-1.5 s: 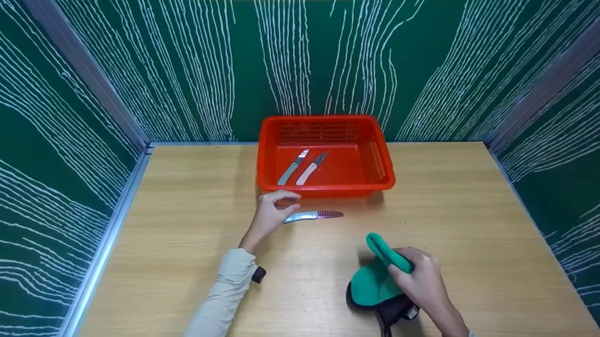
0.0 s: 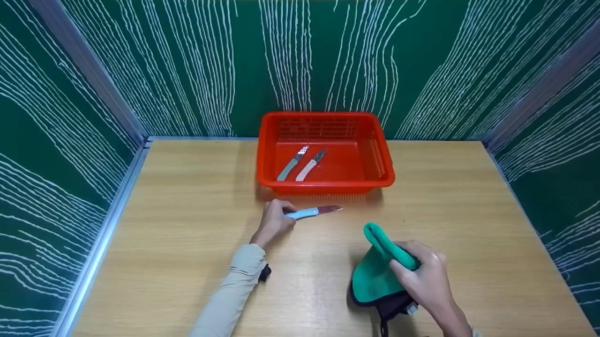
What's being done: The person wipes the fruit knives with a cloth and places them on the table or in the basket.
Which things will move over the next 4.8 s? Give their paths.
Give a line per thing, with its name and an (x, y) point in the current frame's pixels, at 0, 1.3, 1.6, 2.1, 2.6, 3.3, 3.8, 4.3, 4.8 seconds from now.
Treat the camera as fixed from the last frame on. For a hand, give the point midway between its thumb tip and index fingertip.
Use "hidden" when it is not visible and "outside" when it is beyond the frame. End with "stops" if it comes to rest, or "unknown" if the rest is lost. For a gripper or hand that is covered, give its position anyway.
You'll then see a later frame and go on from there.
light blue fruit knife: (314, 212) (316, 214) (322, 220) (328, 230) (333, 243) (333, 251) (330, 249) (325, 242) (331, 243)
green cloth with black trim: (382, 272) (384, 271) (384, 269) (384, 263) (369, 258) (372, 253) (368, 262) (382, 266) (366, 259)
left hand: (308, 214) (309, 217) (312, 221) (315, 234) (321, 248) (323, 256) (314, 251) (309, 247) (319, 253)
right hand: (405, 250) (408, 249) (411, 247) (413, 241) (390, 242) (363, 256) (375, 254) (401, 246) (377, 243)

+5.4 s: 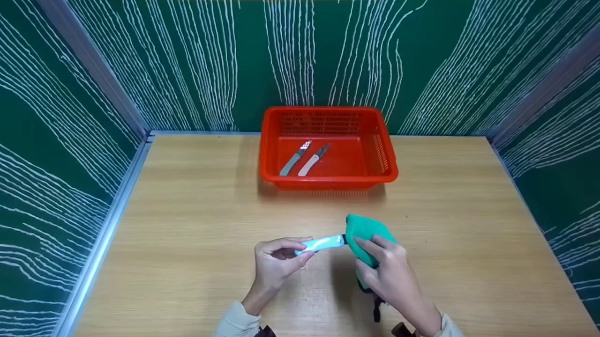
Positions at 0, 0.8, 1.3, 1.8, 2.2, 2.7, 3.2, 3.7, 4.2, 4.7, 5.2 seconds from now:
light blue fruit knife: (335, 242) (329, 241) (329, 238) (335, 241) (332, 241) (325, 240) (325, 235) (330, 238) (329, 243) (327, 244) (324, 242)
green cloth with black trim: (370, 246) (375, 264) (377, 255) (370, 245) (367, 244) (366, 258) (379, 256) (368, 253) (365, 245) (368, 260) (378, 267)
left hand: (321, 250) (312, 246) (313, 243) (322, 248) (320, 247) (309, 244) (309, 244) (317, 247) (318, 251) (312, 248) (307, 243)
right hand: (368, 246) (391, 241) (399, 234) (372, 242) (367, 244) (381, 240) (400, 235) (382, 238) (363, 245) (381, 244) (396, 244)

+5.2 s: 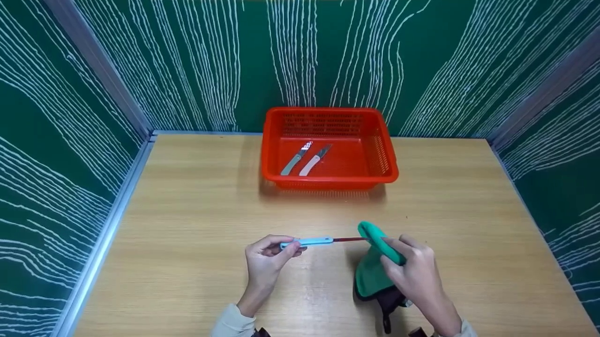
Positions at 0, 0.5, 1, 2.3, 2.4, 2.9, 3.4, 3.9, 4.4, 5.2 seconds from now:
green cloth with black trim: (378, 266) (378, 266) (377, 256) (363, 241) (365, 240) (364, 256) (362, 253) (363, 245) (363, 247) (373, 255)
right hand: (396, 244) (399, 245) (402, 238) (356, 245) (358, 244) (383, 237) (381, 239) (356, 251) (362, 249) (391, 237)

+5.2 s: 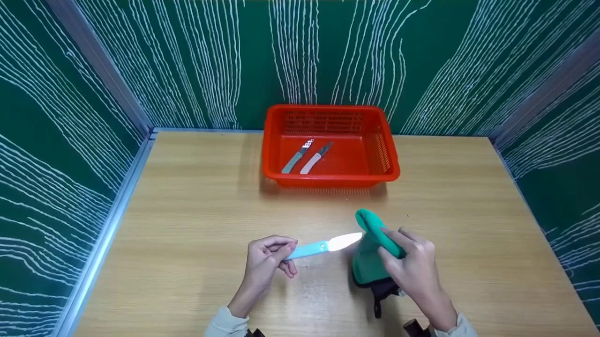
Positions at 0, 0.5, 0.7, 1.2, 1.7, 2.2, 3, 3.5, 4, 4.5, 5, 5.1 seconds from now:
light blue fruit knife: (322, 247) (328, 246) (326, 248) (321, 247) (315, 239) (318, 241) (319, 245) (318, 245) (316, 222) (319, 189) (338, 166) (341, 163)
green cloth with black trim: (374, 254) (366, 241) (365, 241) (364, 247) (377, 256) (366, 251) (357, 239) (361, 246) (406, 254) (443, 247) (427, 240) (425, 245)
left hand: (309, 243) (314, 241) (312, 241) (307, 240) (300, 236) (306, 237) (310, 239) (304, 241) (303, 227) (322, 202) (342, 179) (345, 173)
right hand: (393, 236) (363, 247) (357, 250) (369, 245) (393, 235) (386, 236) (349, 249) (370, 240) (427, 232) (468, 228) (424, 240) (417, 242)

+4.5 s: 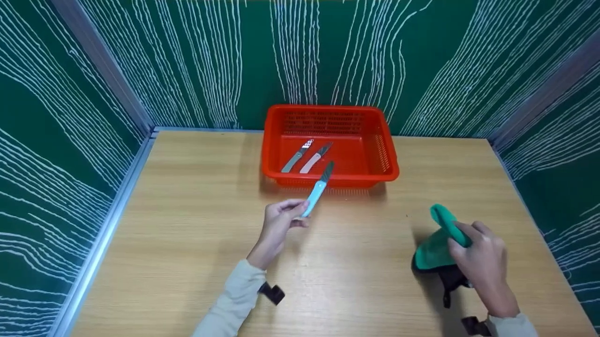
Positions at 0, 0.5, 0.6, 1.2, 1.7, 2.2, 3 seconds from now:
light blue fruit knife: (319, 188) (338, 166) (340, 162) (342, 149) (345, 155) (347, 161) (347, 161)
green cloth with black trim: (441, 246) (426, 240) (424, 244) (423, 244) (424, 244) (424, 244) (430, 244)
left hand: (321, 201) (342, 178) (345, 173) (354, 155) (353, 158) (344, 157) (338, 150)
right hand: (466, 227) (423, 240) (416, 242) (417, 247) (417, 247) (417, 249) (424, 251)

